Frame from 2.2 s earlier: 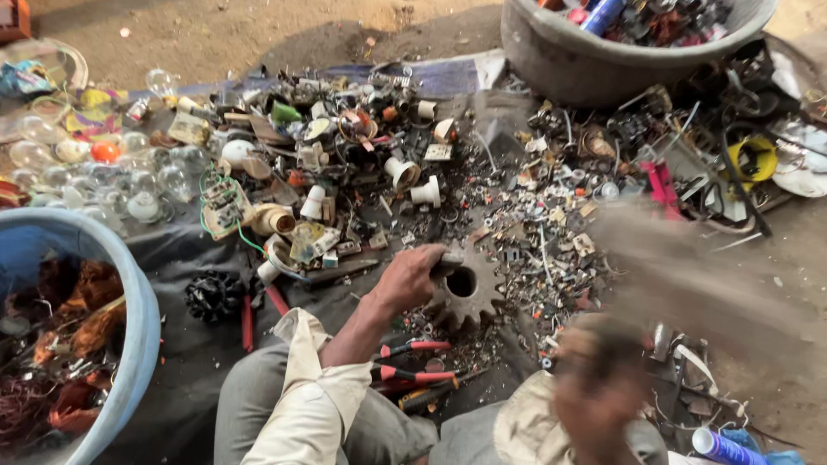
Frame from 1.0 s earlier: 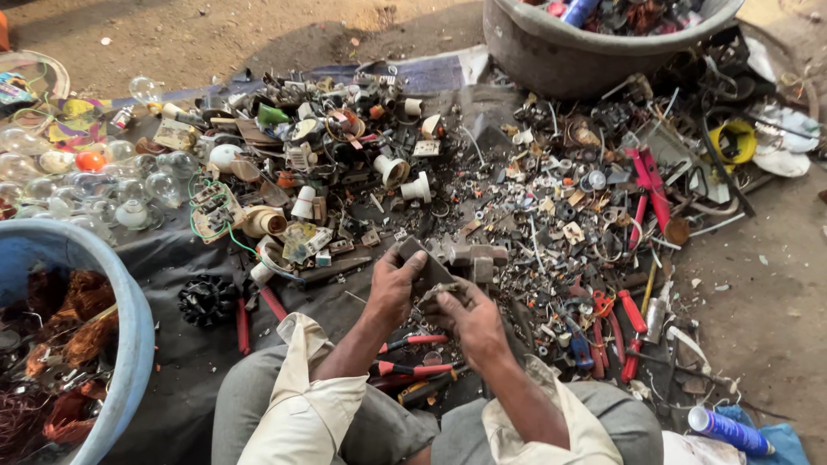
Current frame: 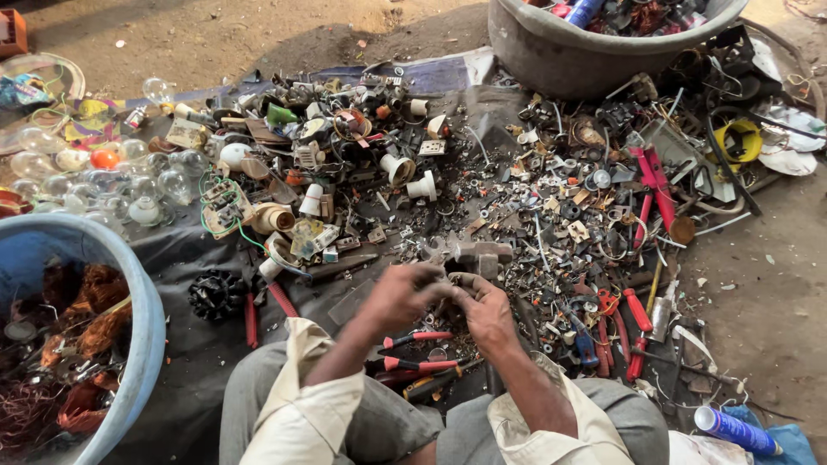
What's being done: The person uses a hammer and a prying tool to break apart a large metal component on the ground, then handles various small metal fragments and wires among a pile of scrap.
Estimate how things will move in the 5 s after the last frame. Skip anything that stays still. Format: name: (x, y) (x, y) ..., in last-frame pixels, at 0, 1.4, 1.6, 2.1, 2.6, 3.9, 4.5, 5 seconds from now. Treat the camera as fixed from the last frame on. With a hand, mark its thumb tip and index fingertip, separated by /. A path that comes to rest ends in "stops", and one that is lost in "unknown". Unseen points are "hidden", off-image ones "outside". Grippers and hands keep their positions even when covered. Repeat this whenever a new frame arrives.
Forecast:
steel hammer with metal handle: (488, 284) (488, 284) (488, 284) (488, 284) (488, 284) (483, 294) (470, 284) (459, 288)
small metal component with copper winding: (451, 289) (446, 286) (446, 289) (450, 286) (448, 288) (417, 264) (419, 268) (423, 268)
left hand: (439, 287)/(433, 271) (442, 280)/(443, 270) (441, 279)/(444, 272) (444, 281)/(448, 279) (446, 280)/(445, 278) (417, 265)/(421, 261) (415, 263)/(419, 262) (418, 265)/(418, 268)
right hand: (453, 289)/(451, 277) (458, 286)/(450, 278) (454, 288)/(445, 282) (456, 290)/(451, 277) (458, 288)/(454, 283) (469, 305)/(473, 298) (470, 312)/(488, 276) (465, 314)/(476, 277)

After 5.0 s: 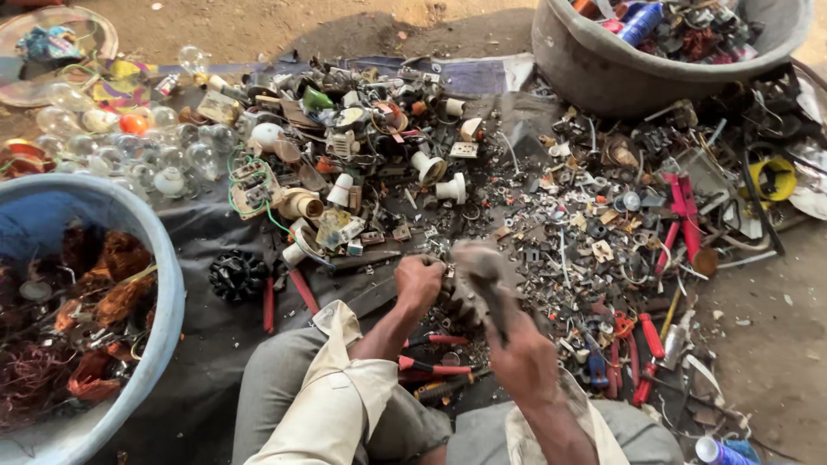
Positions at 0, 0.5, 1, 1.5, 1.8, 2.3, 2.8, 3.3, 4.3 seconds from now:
steel hammer with metal handle: (491, 292) (486, 282) (490, 277) (488, 285) (486, 279) (470, 281) (487, 271) (484, 283) (480, 277)
right hand: (489, 318)/(504, 283) (488, 309)/(502, 277) (489, 304)/(506, 270) (486, 310)/(500, 284) (483, 308)/(501, 273) (478, 308)/(490, 274) (486, 300)/(499, 268) (482, 311)/(499, 276) (480, 305)/(490, 278)

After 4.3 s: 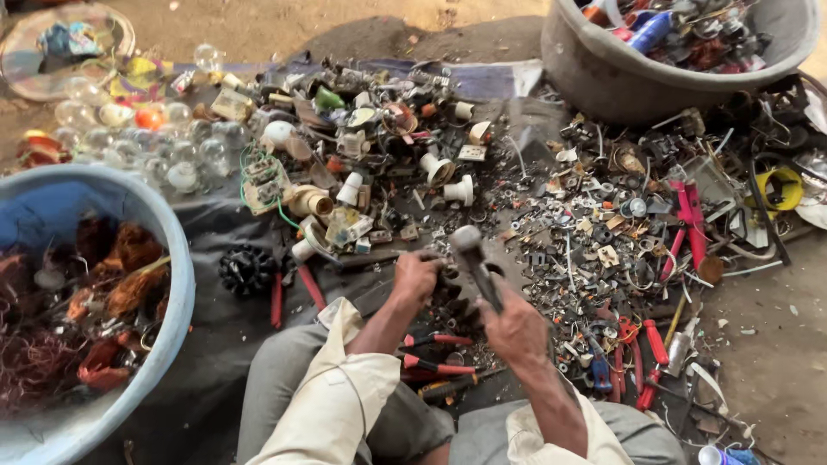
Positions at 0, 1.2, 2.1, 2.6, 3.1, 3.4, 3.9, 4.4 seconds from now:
steel hammer with metal handle: (481, 275) (496, 302) (496, 302) (496, 302) (496, 302) (495, 304) (506, 296) (500, 295)
small metal component with copper winding: (441, 264) (480, 289) (483, 289) (480, 282) (468, 282) (441, 274) stops
left hand: (441, 262)/(444, 258) (467, 272)/(469, 277) (115, 296)/(93, 298) (477, 292)/(471, 283) (459, 279)/(456, 268) (448, 275)/(448, 275) stops
right hand: (480, 302)/(491, 277) (488, 291)/(483, 281) (492, 289)/(481, 272) (489, 286)/(479, 276) (480, 290)/(467, 296) (499, 286)/(502, 273) (493, 306)/(504, 291) (499, 321)/(514, 286)

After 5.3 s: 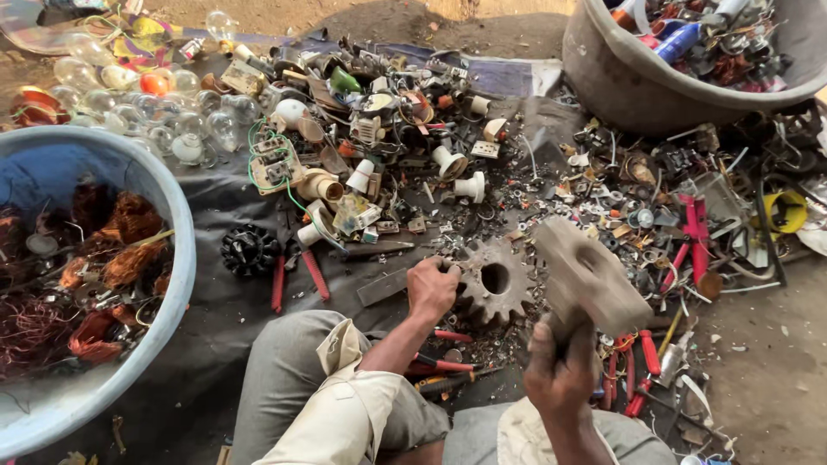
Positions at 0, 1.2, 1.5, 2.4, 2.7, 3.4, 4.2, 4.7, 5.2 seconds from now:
steel hammer with metal handle: (576, 307) (497, 295) (575, 283) (518, 286) (537, 296) (512, 294) (512, 285) (519, 297) (518, 298)
right hand: (530, 325)/(548, 300) (502, 311)/(517, 273) (536, 313)/(565, 285) (515, 317)/(532, 285) (524, 321)/(542, 291) (506, 322)/(523, 292) (507, 315)/(527, 285) (514, 310)/(513, 294) (510, 313)/(518, 292)

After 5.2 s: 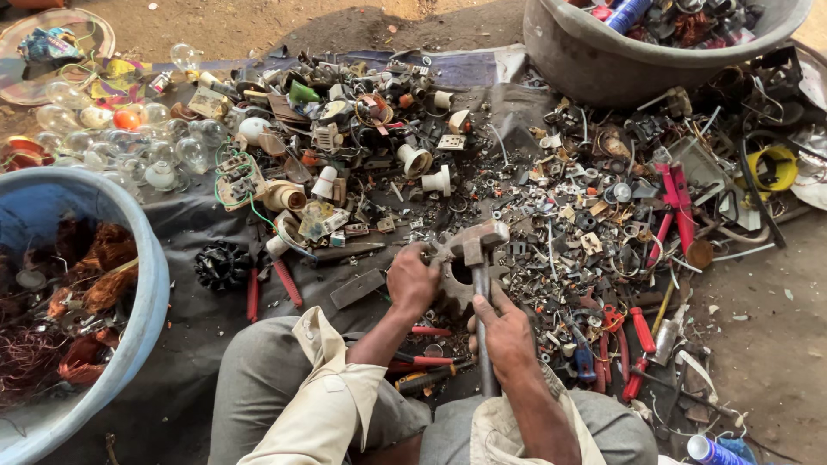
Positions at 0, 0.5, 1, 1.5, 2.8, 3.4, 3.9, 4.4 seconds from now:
steel hammer with metal handle: (482, 284) (483, 284) (472, 277) (470, 283) (481, 277) (480, 303) stops
small metal component with copper winding: (430, 254) (437, 258) (433, 258) (432, 258) (430, 254) (433, 264) (455, 285) (456, 285)
left hand: (437, 260)/(431, 251) (443, 264)/(439, 260) (439, 263)/(436, 262) (439, 265)/(437, 264) (435, 263)/(435, 262) (434, 258)/(437, 260) (447, 282)/(449, 288) (450, 287)/(455, 285)
right hand: (477, 300)/(488, 279) (478, 301)/(490, 280) (469, 311)/(489, 280) (472, 315)/(487, 283) (480, 308)/(494, 275) (473, 310)/(475, 296) (464, 291)/(460, 281) (461, 290)/(465, 285)

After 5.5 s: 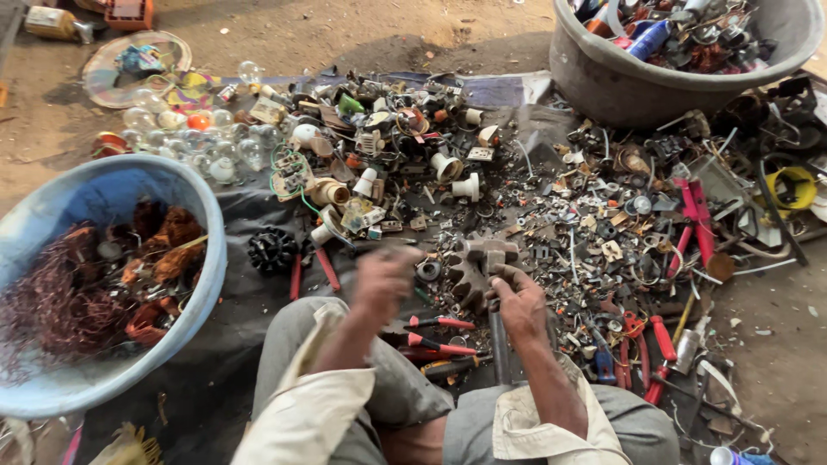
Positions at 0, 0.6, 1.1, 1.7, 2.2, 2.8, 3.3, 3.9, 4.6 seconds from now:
small metal component with copper winding: (496, 280) (505, 279) (469, 276) (468, 277) (468, 276) (467, 282) (464, 281) (465, 285) (456, 272)
left hand: (413, 257)/(411, 252) (375, 266)/(382, 252) (471, 285)/(465, 248) (465, 279)/(469, 279) (459, 273)/(467, 276) (457, 278)/(457, 278) (457, 283)/(455, 278) (452, 283)/(456, 281) (453, 274)/(448, 270)
right hand: (497, 281)/(494, 267) (501, 282)/(499, 273) (478, 282)/(474, 275) (476, 282)/(476, 271) (470, 285)/(469, 272) (477, 284)/(473, 275) (472, 287)/(469, 274) (490, 280)/(492, 269) (492, 277)/(491, 272)

